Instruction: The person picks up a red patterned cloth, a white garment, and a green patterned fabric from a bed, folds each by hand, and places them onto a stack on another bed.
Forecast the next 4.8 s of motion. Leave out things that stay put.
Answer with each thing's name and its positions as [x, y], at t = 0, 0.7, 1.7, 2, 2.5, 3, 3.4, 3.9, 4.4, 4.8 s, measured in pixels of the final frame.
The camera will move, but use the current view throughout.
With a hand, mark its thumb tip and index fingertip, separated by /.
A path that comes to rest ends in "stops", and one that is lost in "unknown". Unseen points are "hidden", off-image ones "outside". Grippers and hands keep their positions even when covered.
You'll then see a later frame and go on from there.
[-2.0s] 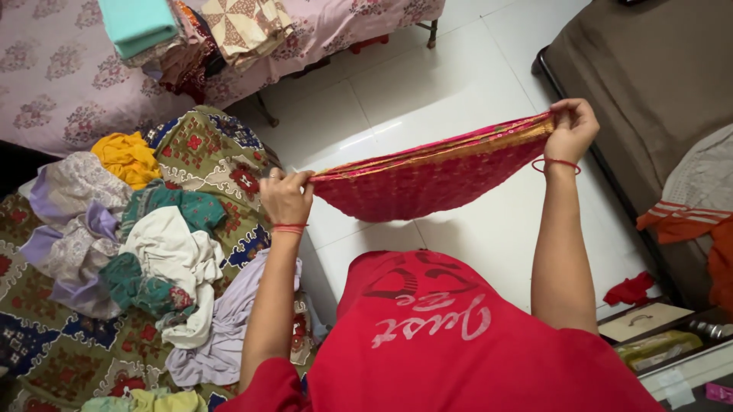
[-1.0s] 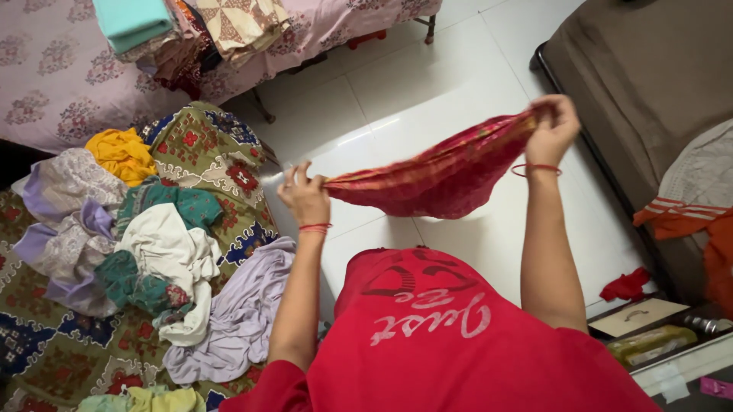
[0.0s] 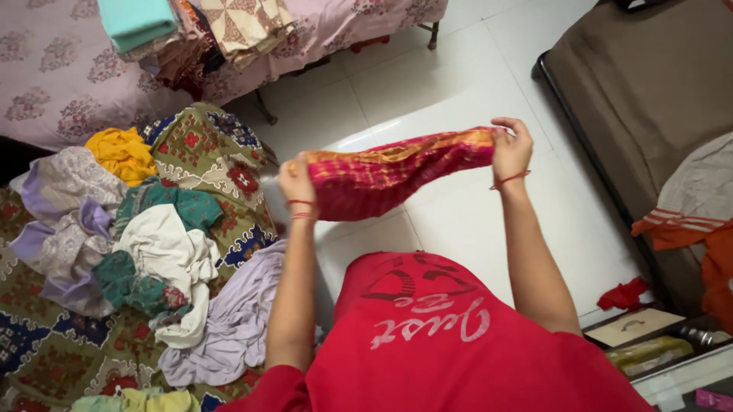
red and gold patterned cloth: [392, 172] [409, 173] [399, 163] [411, 179] [420, 181] [409, 167] [394, 150] [406, 185] [401, 203] [403, 190]
left hand: [300, 154]/[304, 159] [293, 163]/[307, 167] [402, 185]/[403, 143] [377, 166]/[374, 144] [362, 176]/[367, 170] [348, 152]/[348, 144] [334, 129]/[341, 121] [333, 146]/[337, 145] [339, 175]/[372, 186] [359, 161]/[366, 170]
right hand: [496, 132]/[494, 123] [521, 137]/[520, 123] [412, 159]/[420, 138] [439, 140]/[433, 132] [464, 140]/[457, 134] [491, 133]/[481, 116] [474, 116]/[462, 112] [467, 153]/[457, 147] [453, 159]/[421, 173] [446, 168]/[444, 174]

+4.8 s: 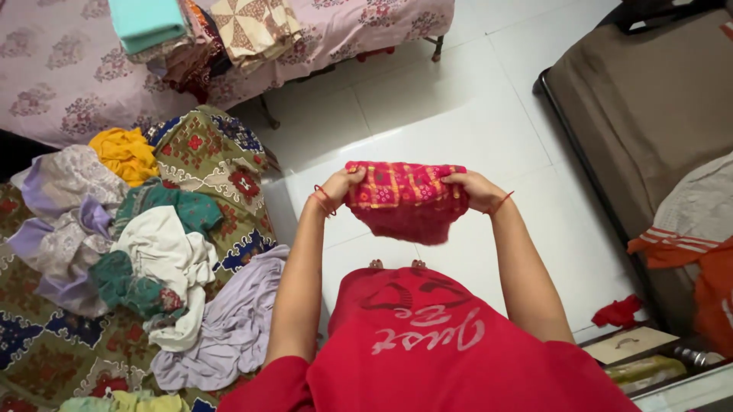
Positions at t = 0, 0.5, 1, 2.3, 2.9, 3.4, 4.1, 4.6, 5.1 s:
red and gold patterned cloth: [407, 199] [403, 186] [433, 194] [426, 165] [438, 149] [427, 162] [399, 159] [403, 169] [409, 138]
left hand: [364, 168]/[371, 177] [354, 152]/[373, 153] [386, 187]/[396, 188] [369, 123]/[378, 147] [389, 134]/[394, 127] [381, 147]/[363, 106] [351, 144]/[347, 121] [348, 134]/[338, 128] [402, 121]/[390, 109]
right hand: [450, 180]/[448, 185] [463, 179]/[437, 173] [485, 149]/[468, 144] [496, 133]/[483, 139] [473, 128]/[466, 120] [465, 137]/[459, 132] [458, 145]/[457, 124] [460, 138]/[465, 130] [436, 160]/[443, 143]

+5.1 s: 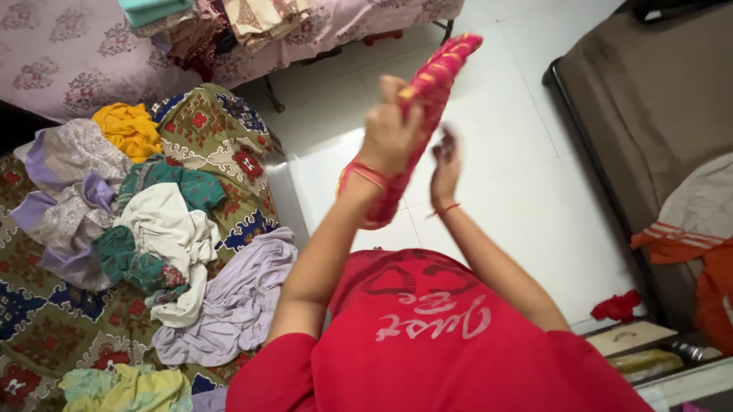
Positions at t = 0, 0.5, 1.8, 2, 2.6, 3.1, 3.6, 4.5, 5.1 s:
red and gold patterned cloth: [421, 120] [413, 157] [391, 161] [389, 149] [397, 136] [397, 129] [362, 104] [306, 25] [305, 53]
left hand: [416, 102]/[404, 88] [409, 117]/[398, 95] [358, 140]/[336, 103] [356, 159]/[349, 120] [354, 125]/[351, 112] [381, 108]/[377, 93] [313, 40]/[272, 17] outside [270, 8]/outside
right hand: [441, 144]/[448, 126] [437, 152]/[431, 129] [425, 151]/[436, 110] [434, 148]/[422, 118] [435, 108]/[446, 93] [368, 120]/[360, 101] [371, 24]/[352, 36] outside [294, 6]/outside

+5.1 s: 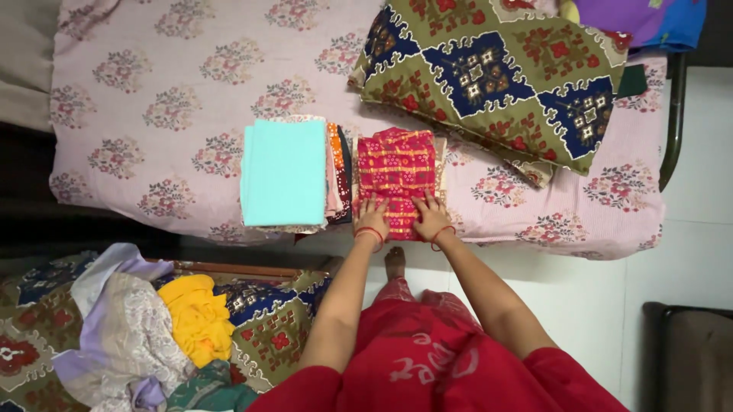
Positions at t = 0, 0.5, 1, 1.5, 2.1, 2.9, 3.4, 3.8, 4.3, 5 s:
red and gold patterned cloth: [396, 181] [395, 186] [368, 182] stops
left hand: [387, 218]/[387, 195] [401, 236]/[397, 222] [385, 329]/[374, 320] outside outside outside outside outside outside outside
right hand: [414, 224]/[413, 195] [417, 239]/[414, 224] [392, 336]/[384, 325] outside outside [227, 409]/[221, 400] outside outside outside outside

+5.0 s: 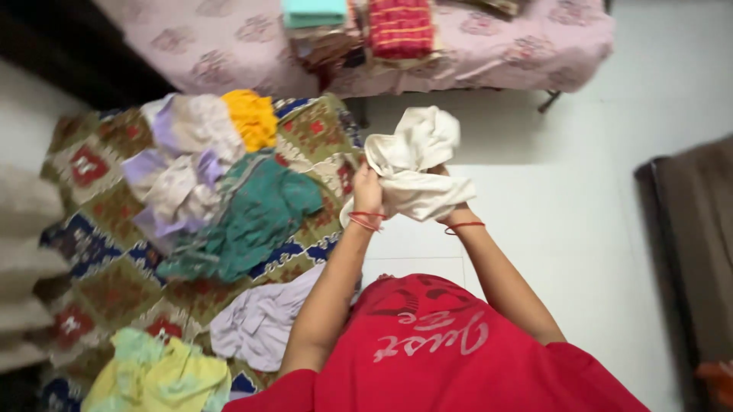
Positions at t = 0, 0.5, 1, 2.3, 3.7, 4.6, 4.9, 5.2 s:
white garment: [415, 164] [477, 198] [527, 170] [521, 176] [531, 185] [528, 164] [541, 162] [556, 155]
left hand: [377, 162]/[386, 154] [511, 168]/[508, 171] [548, 155]/[546, 136] [447, 139]/[452, 136] [538, 152]/[570, 135] [542, 126]/[528, 115] [569, 138]/[560, 134] [520, 166]/[500, 112]
right hand: [420, 189]/[422, 170] [493, 187]/[500, 145] [536, 164]/[544, 144] [610, 169]/[591, 170] [553, 166]/[559, 132] [575, 159]/[582, 154] [532, 186]/[554, 134] [599, 154]/[582, 138]

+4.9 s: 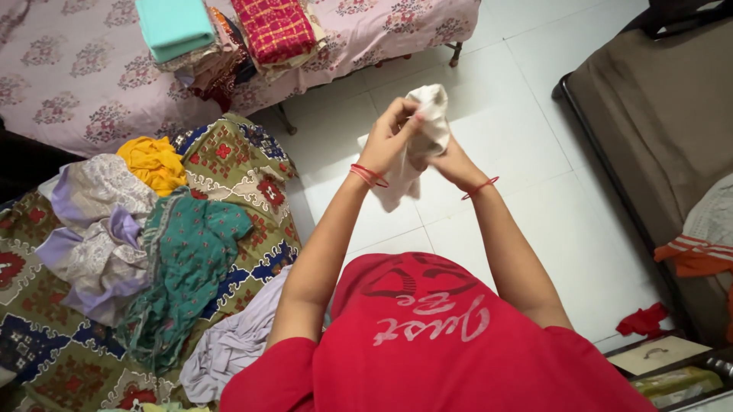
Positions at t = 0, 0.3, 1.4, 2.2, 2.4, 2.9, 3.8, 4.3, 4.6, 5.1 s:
white garment: [415, 143] [430, 133] [408, 155] [390, 133] [375, 134] [350, 109] [301, 46] outside [274, 5] outside
left hand: [421, 116]/[416, 114] [397, 152]/[370, 108] [407, 133]/[403, 94] [371, 132]/[359, 134] [338, 113]/[368, 121] [335, 103]/[349, 99] [300, 57]/[288, 42] [268, 9]/outside [282, 31]/[273, 14] [281, 33]/[273, 19]
right hand: [412, 166]/[418, 115] [460, 123]/[445, 112] [479, 136]/[412, 138] [418, 125]/[416, 110] [406, 115]/[387, 111] [378, 107]/[376, 95] [320, 52]/[309, 34] [286, 11]/outside [290, 34]/[280, 15] [276, 10]/outside

